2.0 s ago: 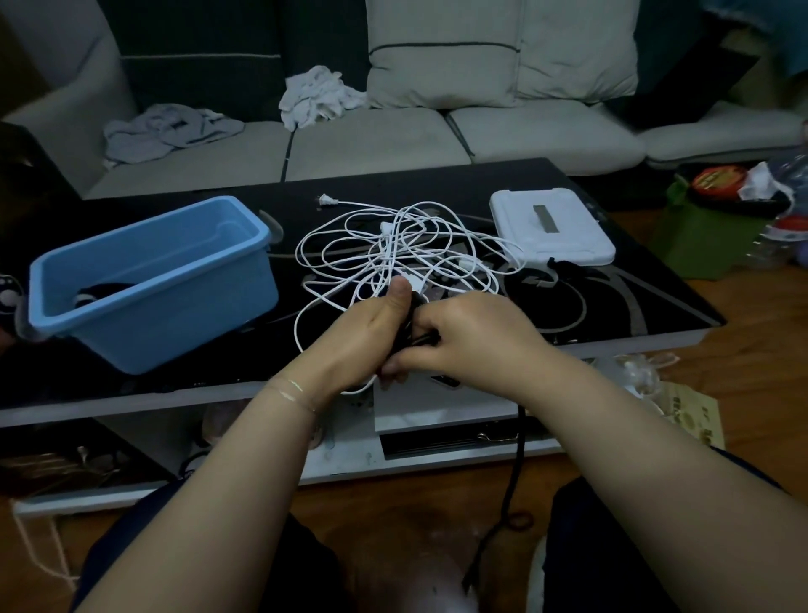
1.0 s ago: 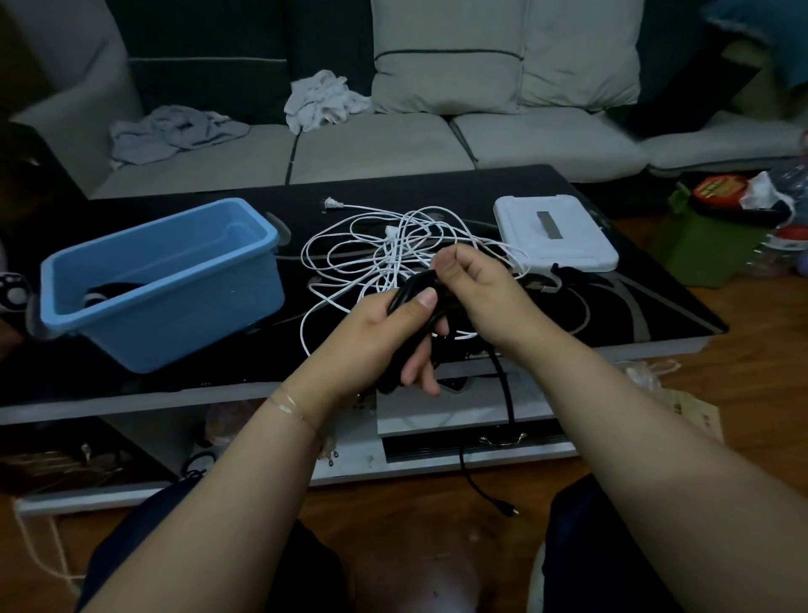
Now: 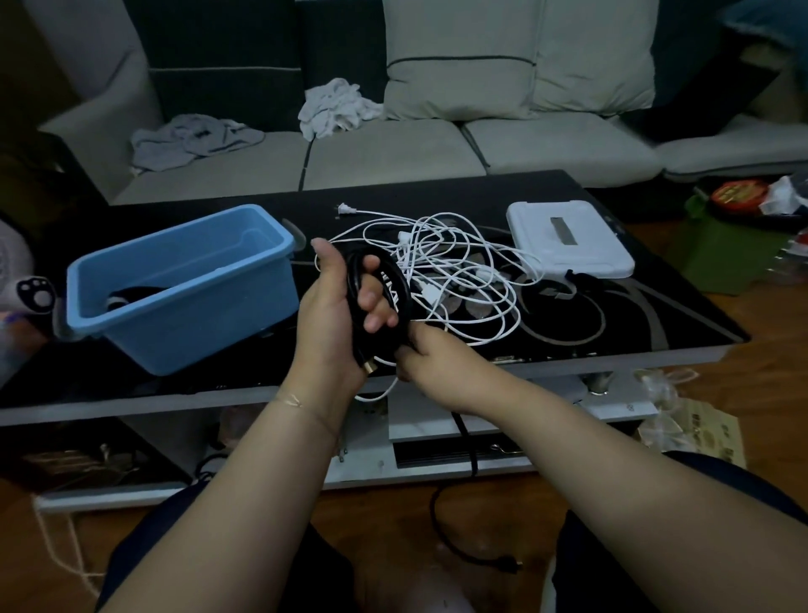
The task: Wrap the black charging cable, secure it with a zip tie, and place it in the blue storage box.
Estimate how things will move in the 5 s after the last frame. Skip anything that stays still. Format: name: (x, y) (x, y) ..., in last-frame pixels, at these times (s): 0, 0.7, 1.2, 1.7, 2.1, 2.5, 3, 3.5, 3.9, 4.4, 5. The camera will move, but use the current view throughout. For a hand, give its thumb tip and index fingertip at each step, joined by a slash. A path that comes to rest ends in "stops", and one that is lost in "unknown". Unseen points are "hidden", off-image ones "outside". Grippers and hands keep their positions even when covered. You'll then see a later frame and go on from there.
black charging cable: (377, 303) (385, 278) (429, 315) (424, 315) (417, 309) (402, 307) (377, 299) (362, 300) (377, 297) (398, 354) (433, 365)
left hand: (318, 235)/(378, 262) (447, 286)/(396, 275) (472, 313)/(442, 345) (460, 349)/(463, 325) (458, 326)/(453, 337) (360, 240)/(421, 305) (310, 234)/(381, 268) (302, 230)/(362, 260) (393, 248)/(400, 299) (417, 268)/(448, 343) (410, 261)/(457, 339)
right hand: (391, 346)/(387, 347) (400, 368)/(397, 387) (437, 329)/(471, 318) (423, 303)/(452, 316) (421, 297)/(453, 280) (445, 271)/(449, 300) (405, 329)/(403, 325) (411, 368)/(388, 329) (379, 372)/(395, 351) (377, 395)/(415, 314) (427, 294)/(432, 279)

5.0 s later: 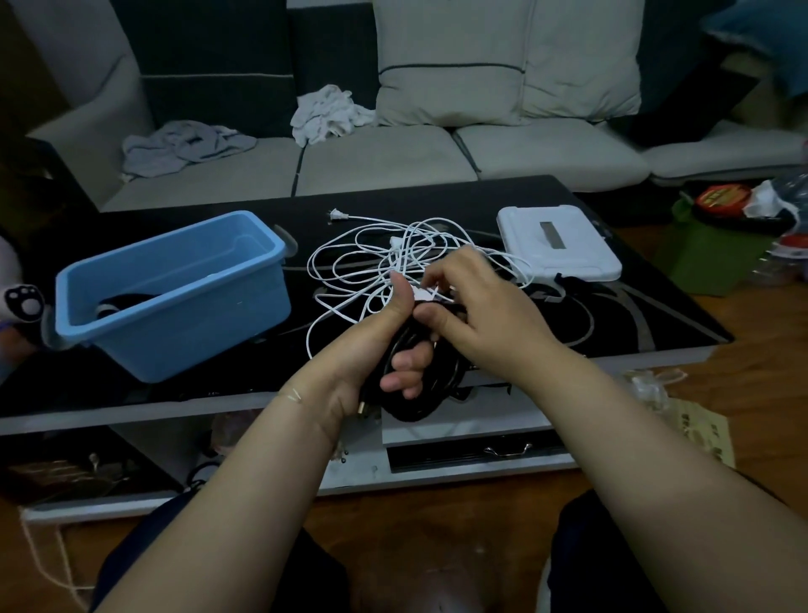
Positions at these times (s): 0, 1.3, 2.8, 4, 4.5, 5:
black charging cable: (423, 369) (452, 328) (422, 315) (440, 350) (450, 358) (452, 359)
gray cable tie strap: hidden hidden (550, 273) (441, 324) (447, 337) (449, 325)
left hand: (399, 268)/(446, 343) (440, 256)/(451, 302) (422, 263)/(417, 286) (449, 296)/(434, 322) (463, 316)/(460, 322) (456, 307)/(455, 329)
right hand: (416, 299)/(421, 284) (449, 248)/(446, 297) (532, 222)/(529, 225) (446, 255)/(438, 286) (437, 279)/(423, 326) (445, 358)/(439, 323)

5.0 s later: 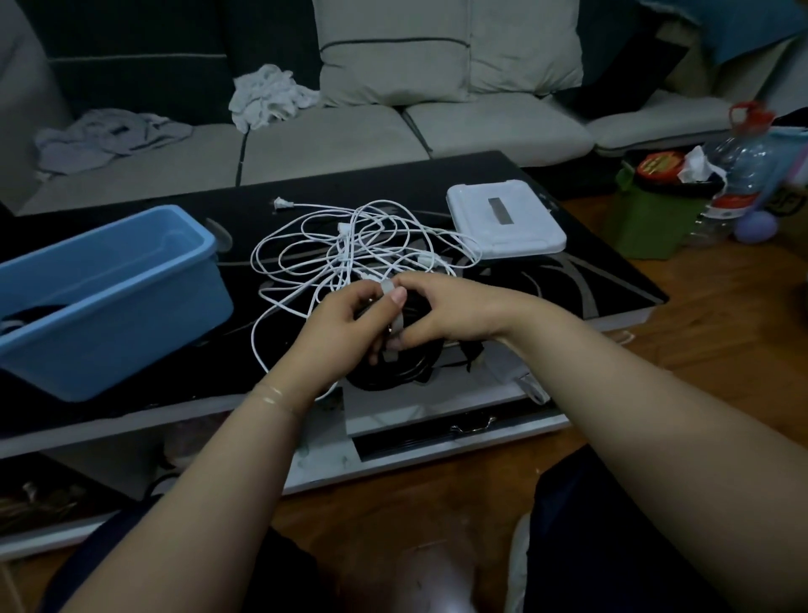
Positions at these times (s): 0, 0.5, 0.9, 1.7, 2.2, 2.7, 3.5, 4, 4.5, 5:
black charging cable: (398, 344) (395, 335) (402, 352) (409, 364) (410, 330) (403, 318) (393, 330) (389, 328) (375, 323) (378, 313)
gray cable tie strap: (393, 310) (394, 281) (402, 302) (410, 318) (403, 283) (391, 280) (381, 321) (384, 314) (364, 286) (343, 265)
left hand: (398, 291)/(399, 313) (407, 284)/(414, 303) (419, 308)/(420, 306) (423, 322)/(415, 335) (412, 295)/(415, 275) (390, 288)/(403, 279) (381, 311)/(386, 310) (384, 303)/(391, 301) (368, 278)/(374, 293) (363, 264)/(373, 270)
right hand: (391, 343)/(382, 308) (396, 326)/(384, 303) (406, 336)/(380, 330) (396, 322)/(394, 319) (392, 248)/(392, 259) (389, 256)/(387, 267) (359, 287)/(361, 286) (363, 286)/(358, 279) (368, 308)/(372, 265) (359, 283)/(365, 243)

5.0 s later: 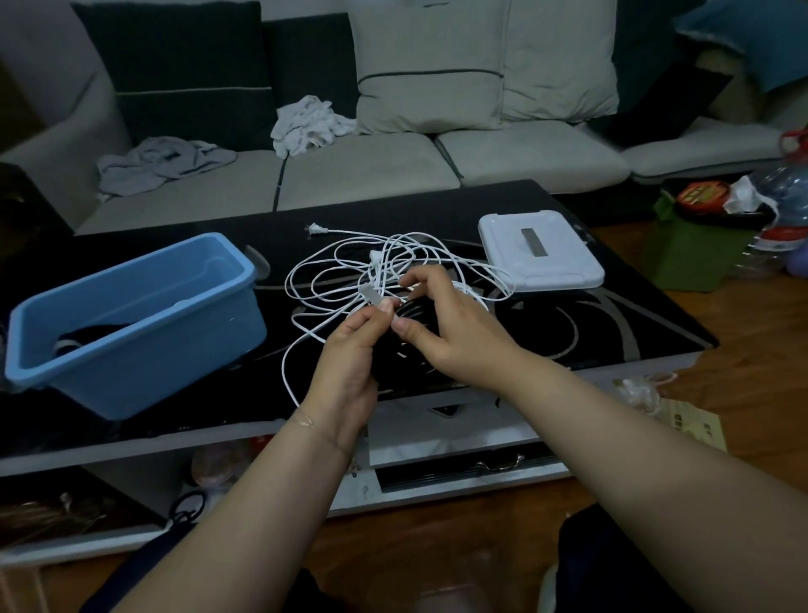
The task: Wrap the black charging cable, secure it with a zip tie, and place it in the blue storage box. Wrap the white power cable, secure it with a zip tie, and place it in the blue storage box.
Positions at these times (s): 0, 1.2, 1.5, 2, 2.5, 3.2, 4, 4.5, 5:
black charging cable: (410, 350) (398, 363) (409, 369) (411, 373) (396, 369) (295, 306) (179, 292) (179, 295) (179, 299)
gray cable tie strap: (377, 301) (391, 312) (405, 317) (401, 317) (387, 328) (275, 277) hidden hidden (172, 296)
left hand: (397, 301)/(406, 305) (370, 290)/(414, 294) (412, 326)/(418, 289) (396, 339)/(402, 316) (394, 345)/(382, 306) (272, 275)/(268, 260) (180, 265)/(181, 260) (222, 260)/(226, 280) (389, 335)/(369, 317)
right hand: (392, 320)/(400, 279) (391, 305)/(394, 294) (405, 290)/(399, 288) (404, 298)/(403, 303) (394, 294)/(389, 294) (386, 280)/(369, 285) (399, 287)/(394, 297) (404, 292)/(397, 296) (422, 312)/(410, 300)

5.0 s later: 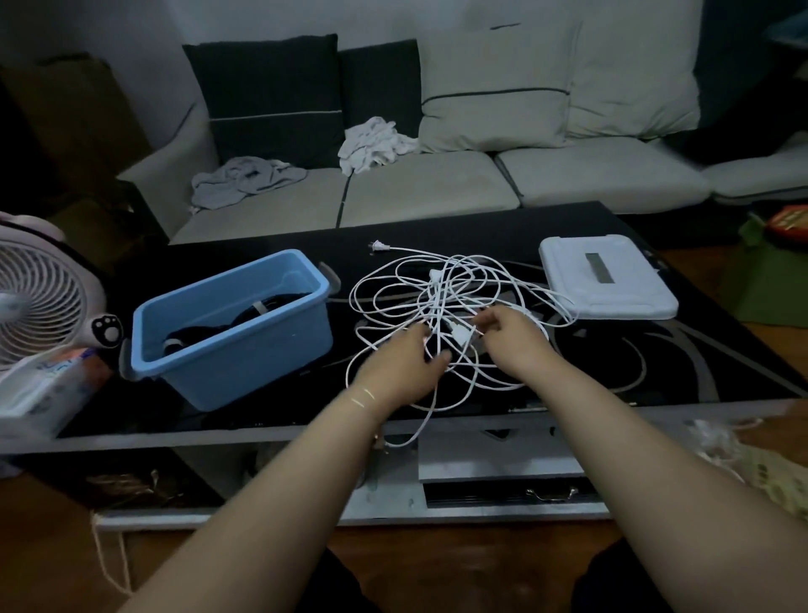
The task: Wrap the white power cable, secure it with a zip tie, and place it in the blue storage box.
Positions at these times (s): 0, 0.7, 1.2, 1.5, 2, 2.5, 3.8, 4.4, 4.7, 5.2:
white power cable: (446, 316) (446, 313) (439, 322) (439, 330) (439, 334) (452, 336) (435, 338) (429, 346) (433, 347) (426, 345)
left hand: (448, 355)/(428, 336) (425, 312)/(445, 337) (468, 376)/(471, 374) (414, 342)/(405, 343) (453, 356)/(430, 310) (403, 354)/(430, 316) (378, 287)/(398, 298) (424, 315)/(436, 334) (440, 320)/(459, 349) (435, 314)/(446, 338)
right hand: (481, 335)/(470, 322) (464, 313)/(456, 317) (452, 325)/(444, 333) (471, 294)/(464, 297) (509, 264)/(499, 275) (494, 267)/(487, 282) (419, 379)/(401, 346) (436, 328)/(437, 357) (451, 310)/(462, 341) (459, 286)/(470, 324)

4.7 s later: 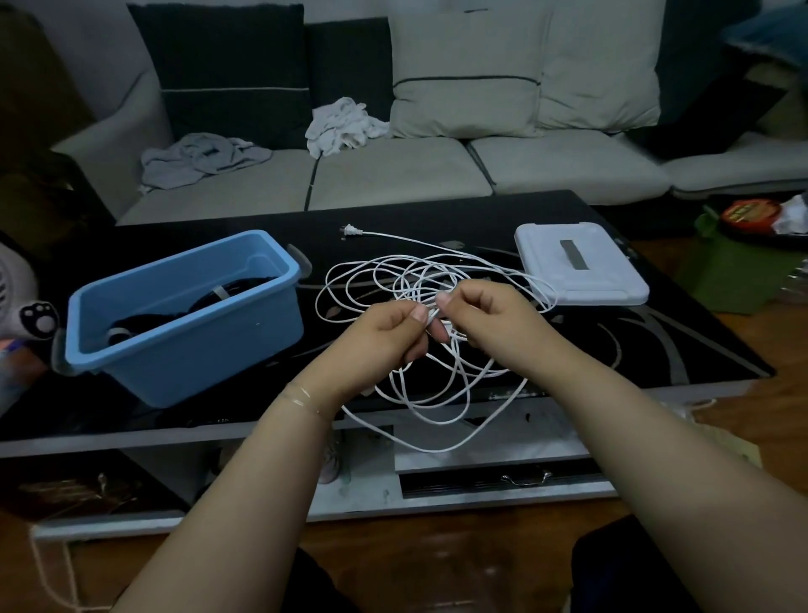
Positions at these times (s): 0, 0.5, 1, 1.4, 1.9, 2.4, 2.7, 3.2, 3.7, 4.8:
left hand: (422, 304)/(442, 334) (417, 298)/(429, 322) (406, 287)/(445, 295) (378, 270)/(403, 275) (372, 269)/(385, 291) (414, 310)/(420, 333) (425, 299)/(439, 347) (381, 272)/(397, 293) (326, 268)/(355, 255) (458, 323)/(439, 339)
right hand: (434, 294)/(445, 326) (443, 267)/(455, 308) (420, 305)/(413, 336) (393, 332)/(377, 345) (381, 380)/(392, 383) (402, 349)/(423, 354) (417, 316)/(452, 317) (442, 276)/(443, 320) (393, 359)/(377, 341) (441, 336)/(423, 310)

